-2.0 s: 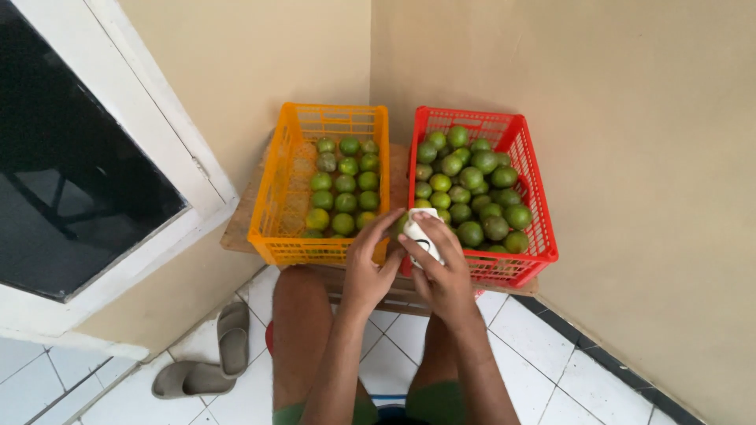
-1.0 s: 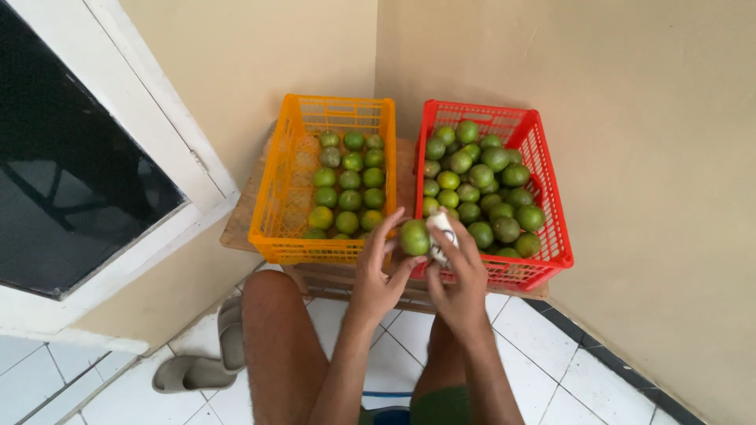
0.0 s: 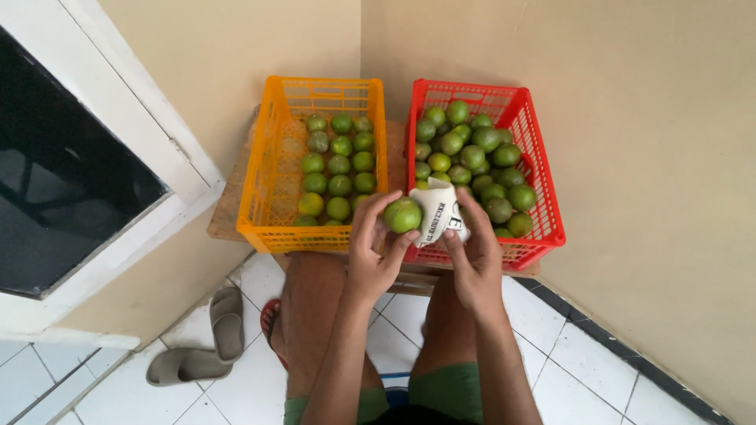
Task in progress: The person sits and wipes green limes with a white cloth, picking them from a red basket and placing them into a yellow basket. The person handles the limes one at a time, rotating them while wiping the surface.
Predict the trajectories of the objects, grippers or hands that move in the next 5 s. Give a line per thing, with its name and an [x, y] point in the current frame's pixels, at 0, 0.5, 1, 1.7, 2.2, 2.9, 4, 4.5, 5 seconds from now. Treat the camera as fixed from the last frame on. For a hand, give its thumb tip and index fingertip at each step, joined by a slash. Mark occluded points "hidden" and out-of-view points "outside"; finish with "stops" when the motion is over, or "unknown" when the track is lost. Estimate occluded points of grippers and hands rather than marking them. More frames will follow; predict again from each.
green lime: [403, 215] [405, 221] [392, 213] [410, 219] [369, 212] [379, 228] [365, 231] [376, 227] [400, 236]
white cloth with printed lettering: [438, 214] [451, 215] [431, 219] [442, 239] [409, 259] [447, 242] [433, 263] [450, 240] [445, 251]
left hand: [414, 230]/[398, 192] [417, 239]/[403, 198] [407, 227]/[391, 191] [421, 232]/[410, 194] [385, 226]/[358, 195] [421, 243]/[394, 198] [421, 272]/[376, 220] [419, 235]/[387, 214] [443, 259]/[415, 222]
right hand: [449, 231]/[460, 192] [456, 233]/[497, 198] [434, 242]/[443, 212] [427, 236]/[451, 218] [428, 266]/[419, 252] [459, 237]/[490, 200] [453, 274]/[454, 259] [487, 228]/[492, 210] [465, 229]/[461, 220]

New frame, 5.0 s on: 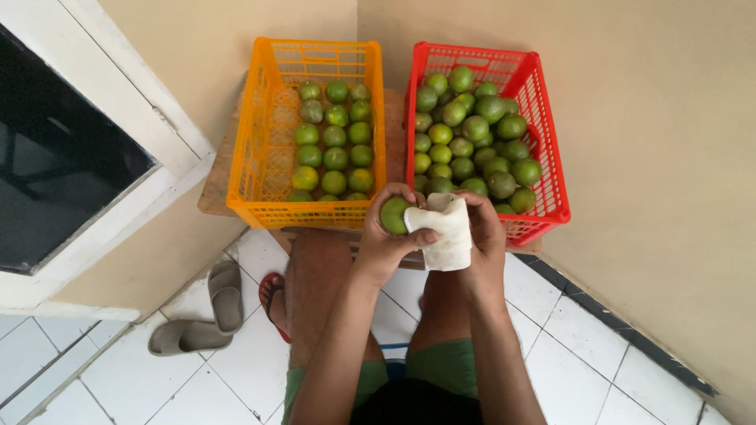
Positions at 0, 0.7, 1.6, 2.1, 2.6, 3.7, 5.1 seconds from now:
green lime: [397, 215] [420, 208] [418, 217] [439, 214] hidden [416, 187] [429, 187]
white cloth with printed lettering: [444, 231] [489, 210] [442, 210] [410, 216] [429, 217] [399, 182] [402, 182]
left hand: [441, 240]/[413, 201] [415, 214]/[429, 181] [436, 241]/[412, 196] [415, 224]/[407, 189] [428, 239]/[449, 223] [386, 206]/[401, 177] [391, 201]/[406, 181]
right hand: [466, 209]/[461, 198] [485, 216]/[510, 194] [413, 239]/[421, 190] [430, 230]/[446, 193] [426, 225]/[434, 200] [405, 210]/[424, 170] [414, 201]/[428, 165]

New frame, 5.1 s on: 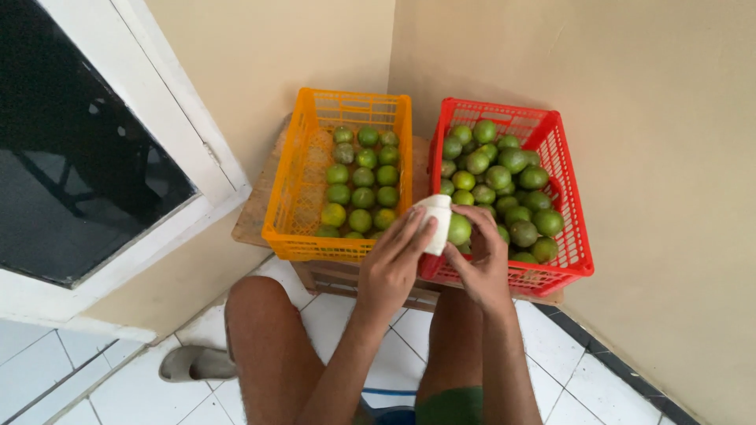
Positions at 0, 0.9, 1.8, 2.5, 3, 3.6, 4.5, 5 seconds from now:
green lime: [456, 229] hidden [449, 231] [449, 232] [454, 230] [445, 229] [443, 251] [442, 247]
white cloth with printed lettering: [432, 223] [448, 237] [430, 224] [429, 225] [434, 230] [418, 223] [434, 234] [465, 235]
left hand: [420, 240]/[437, 222] [444, 256]/[467, 249] [420, 242]/[440, 229] [420, 241]/[439, 227] [421, 244]/[439, 229] [407, 243]/[417, 214] [447, 268]/[441, 227] [441, 265]/[442, 222]
right hand: [441, 242]/[455, 208] [436, 243]/[445, 215] [433, 243]/[441, 209] [434, 246]/[446, 212] [445, 242]/[475, 193] [444, 247]/[456, 211] [467, 237]/[448, 198] [475, 231]/[469, 211]

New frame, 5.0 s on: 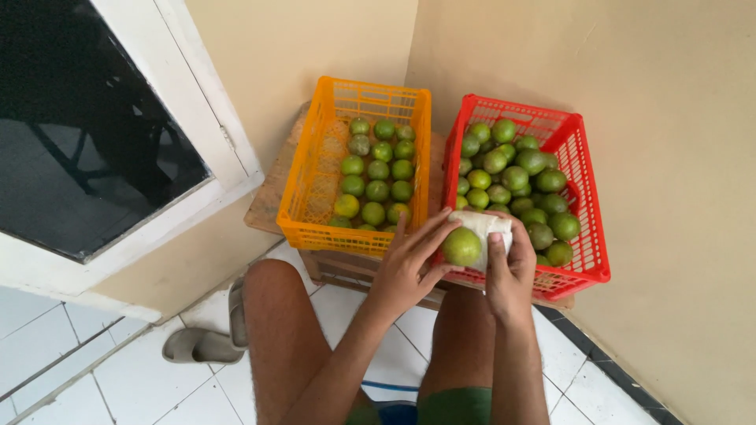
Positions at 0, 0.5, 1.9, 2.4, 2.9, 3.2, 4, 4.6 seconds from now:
green lime: [462, 247] [453, 240] [426, 235] [427, 236] [428, 238] [429, 239] [443, 242] [432, 239]
white cloth with printed lettering: [484, 236] [479, 237] [446, 236] [439, 247] [440, 283] [523, 233] [467, 266] [482, 242]
left hand: [459, 264]/[464, 221] [458, 263]/[450, 214] [437, 251]/[431, 212] [423, 255]/[428, 224] [437, 259]/[428, 216] [440, 262]/[429, 220] [443, 266]/[437, 222] [431, 260]/[419, 209]
right hand: [496, 233]/[490, 213] [480, 237]/[489, 211] [452, 253]/[434, 223] [455, 260]/[414, 240] [417, 297]/[404, 311] [541, 244]/[526, 219] [465, 261]/[462, 256] [496, 249]/[497, 227]

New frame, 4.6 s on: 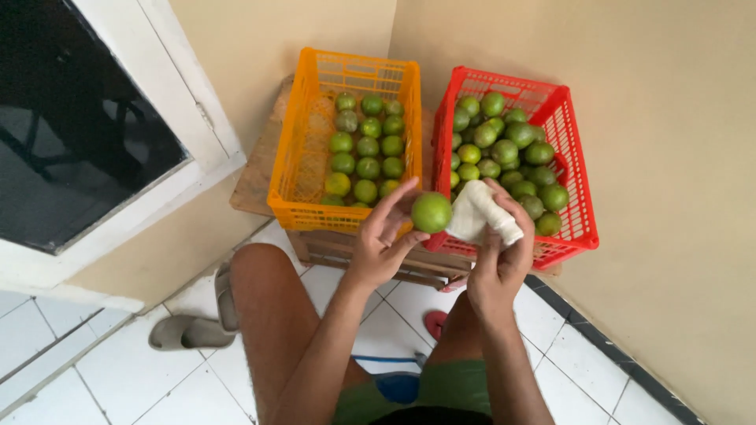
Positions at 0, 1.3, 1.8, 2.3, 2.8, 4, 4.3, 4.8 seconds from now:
green lime: [431, 213] [430, 212] [436, 213] [447, 219] [453, 220] [473, 214] [466, 216] hidden
white cloth with printed lettering: [482, 214] [477, 220] [469, 204] [466, 216] [446, 212] [455, 223] [450, 213] [422, 223]
left hand: [430, 234]/[417, 183] [443, 236]/[420, 202] [445, 235]/[438, 191] [449, 242]/[436, 206] [435, 223]/[439, 186] [458, 242]/[467, 224] [445, 231]/[463, 210] [418, 239]/[437, 223]
right hand: [496, 220]/[497, 198] [469, 226]/[470, 210] [485, 216]/[466, 192] [459, 232]/[494, 182] [440, 234]/[460, 195] [460, 229]/[477, 188] [453, 229]/[473, 197] [412, 239]/[447, 202]

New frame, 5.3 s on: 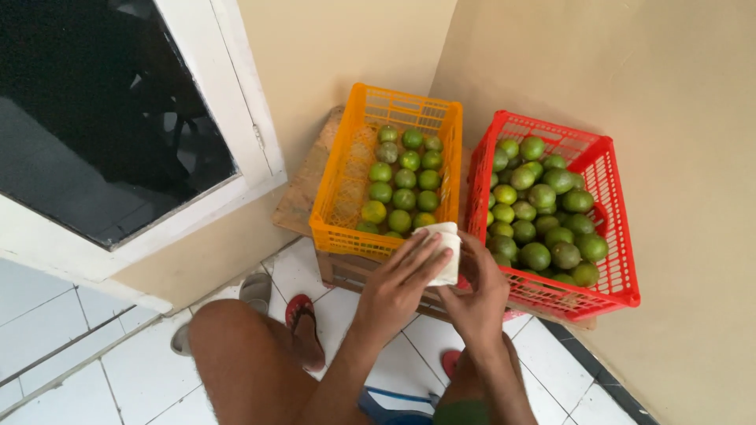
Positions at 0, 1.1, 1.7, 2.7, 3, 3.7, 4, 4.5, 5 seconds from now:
green lime: hidden [446, 259] [450, 253] [485, 242] [467, 249] [468, 246] [478, 247] [498, 229] [488, 187]
white cloth with printed lettering: [437, 253] [421, 250] [421, 247] [460, 241] [445, 234] [450, 234] [453, 246] [448, 244] [386, 226]
left hand: [432, 269]/[455, 254] [416, 270]/[426, 232] [423, 257]/[429, 230] [460, 252]/[464, 216] [443, 244]/[446, 216] [444, 250]/[452, 215] [452, 255]/[454, 229] [438, 253]/[441, 227] [377, 238]/[373, 209]
right hand: [431, 272]/[458, 231] [438, 274]/[457, 244] [455, 270]/[461, 234] [465, 260]/[496, 222] [456, 260]/[476, 227] [457, 265]/[482, 223] [487, 264]/[484, 222] [487, 247]/[520, 219] [479, 202]/[507, 172]

